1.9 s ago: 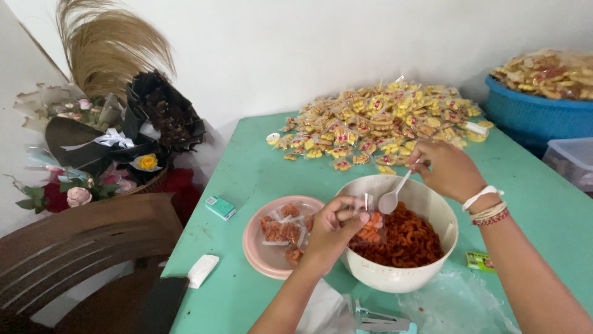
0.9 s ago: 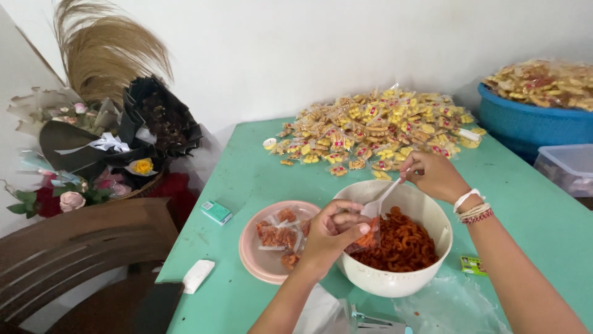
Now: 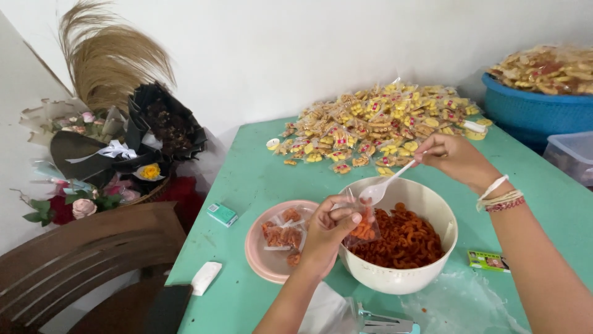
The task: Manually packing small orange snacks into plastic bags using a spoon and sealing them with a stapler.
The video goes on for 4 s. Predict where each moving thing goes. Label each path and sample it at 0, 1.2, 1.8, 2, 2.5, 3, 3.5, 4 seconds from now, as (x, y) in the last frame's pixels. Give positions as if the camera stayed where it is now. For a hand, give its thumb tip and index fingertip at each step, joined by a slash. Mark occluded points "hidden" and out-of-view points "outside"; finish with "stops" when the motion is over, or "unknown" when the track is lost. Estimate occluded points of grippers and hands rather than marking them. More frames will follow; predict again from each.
white plastic spoon: (389, 181) (392, 161) (390, 198) (387, 202) (385, 199) (394, 203) (395, 188) (405, 166)
right hand: (415, 156)/(415, 158) (445, 141)/(453, 136) (408, 172)/(409, 173) (401, 183)/(402, 178) (405, 180)/(401, 174) (410, 182)/(406, 176) (417, 160)/(418, 163) (439, 143)/(443, 144)

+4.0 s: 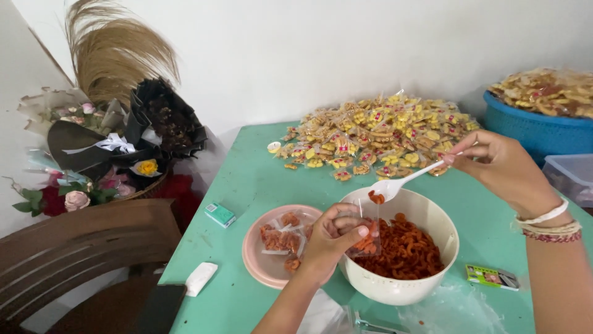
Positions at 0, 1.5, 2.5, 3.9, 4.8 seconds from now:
white plastic spoon: (410, 177) (379, 214) (379, 216) (388, 185) (403, 177)
right hand: (445, 157)/(448, 158) (396, 194)/(394, 191) (392, 203)/(388, 198) (422, 166)/(426, 167) (445, 156)/(450, 158)

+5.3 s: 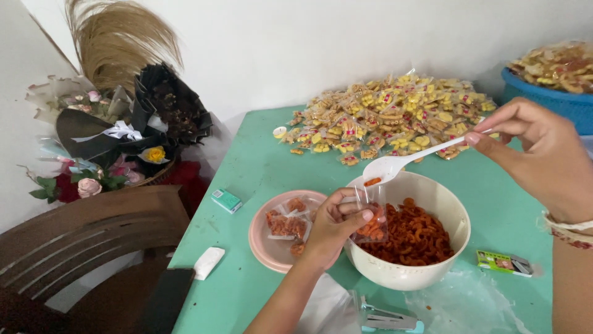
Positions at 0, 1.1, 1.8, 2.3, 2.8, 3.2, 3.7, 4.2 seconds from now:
white plastic spoon: (415, 156) (389, 188) (390, 193) (388, 189) (397, 154) (403, 159) (400, 167) (419, 147)
right hand: (467, 136)/(477, 134) (403, 173)/(397, 166) (404, 179)/(396, 173) (413, 168)/(404, 160) (451, 131)/(459, 131) (457, 134)/(466, 132) (459, 143)/(467, 139) (475, 123)/(487, 122)

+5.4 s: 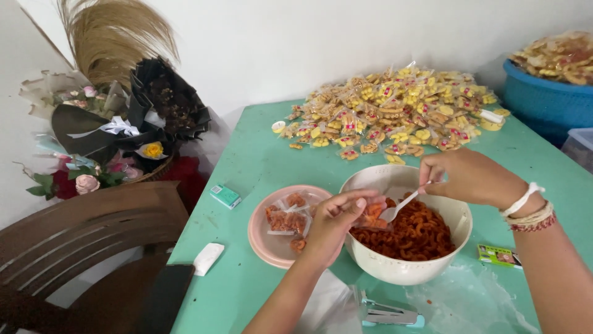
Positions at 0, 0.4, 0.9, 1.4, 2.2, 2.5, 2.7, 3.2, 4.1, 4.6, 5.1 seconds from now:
white plastic spoon: (402, 204) (406, 223) stops
small clear bag of orange snacks: (372, 212) (372, 214) (390, 222) (390, 238) (392, 237) (397, 236) (395, 237) (394, 236) (400, 246) (404, 251) (402, 246)
left hand: (365, 202)/(378, 193) (368, 198)/(374, 188) (391, 203)/(392, 202) (386, 217)/(384, 220) (383, 214)/(391, 208) (380, 212)/(390, 202) (381, 214)/(391, 205) (385, 215)/(386, 196) (380, 226)/(391, 218) (376, 229)/(394, 225) (383, 230)/(394, 229)
right hand: (418, 191)/(425, 192) (416, 183)/(413, 174) (402, 198)/(403, 202) (397, 222)/(395, 216) (406, 212)/(399, 210) (412, 212)/(403, 204) (409, 211)/(400, 211) (406, 217)/(397, 204) (409, 218)/(398, 221) (416, 225)/(406, 229) (413, 225)/(402, 226)

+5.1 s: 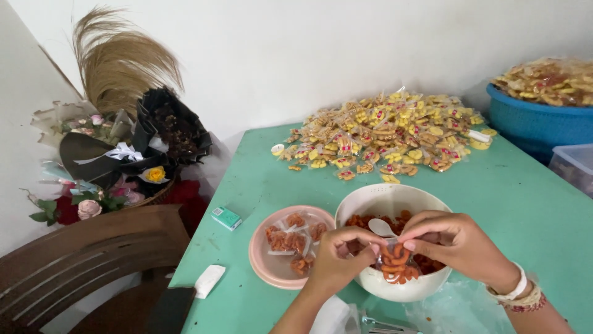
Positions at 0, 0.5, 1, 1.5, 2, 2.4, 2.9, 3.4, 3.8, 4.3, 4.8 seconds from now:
small clear bag of orange snacks: (397, 263) (390, 258) (383, 244) (357, 243) (345, 231) (352, 238) (366, 246) (371, 251) stops
light blue and metal stapler: (389, 327) (389, 327) (389, 327) (389, 327) (370, 323) (375, 328) (419, 247) (407, 252) stops
left hand: (378, 246)/(388, 246) (375, 237)/(380, 233) (372, 237)/(372, 211) (382, 243)/(356, 211) (365, 226)/(341, 206) (373, 237)/(353, 213) (387, 246)/(366, 214) (390, 250)/(371, 212) stops
right hand: (406, 242)/(396, 243) (406, 243)/(391, 227) (405, 240)/(405, 213) (383, 261)/(395, 239) (375, 330)/(382, 317) outside (404, 253)/(412, 231) (388, 263)/(398, 238) (392, 264)/(398, 242) (389, 264)/(398, 242) (385, 265)/(399, 242)

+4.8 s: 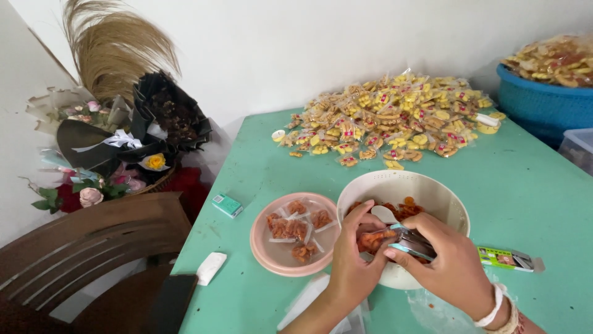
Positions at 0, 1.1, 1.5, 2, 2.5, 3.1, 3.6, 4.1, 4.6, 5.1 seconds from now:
small clear bag of orange snacks: (376, 240) (365, 225) (364, 224) (368, 230) (372, 233) (355, 219) (307, 197) (295, 207) hidden hidden
left hand: (391, 240)/(372, 202) (387, 233)/(373, 201) (387, 233)/(373, 203) (392, 239)/(377, 216) (391, 241)/(380, 222) (370, 223)/(362, 207) (310, 195)/(312, 200) (304, 224)/(305, 206) (311, 207)/(312, 203) (317, 208)/(319, 205)
right hand: (388, 252)/(402, 229) (388, 253)/(399, 226) (383, 259)/(391, 238) (383, 262)/(390, 244) (383, 261)/(401, 253) (395, 266)/(409, 231) (373, 327)/(372, 314) (347, 325)/(329, 299) (343, 326)/(339, 321) (335, 329)/(338, 321)

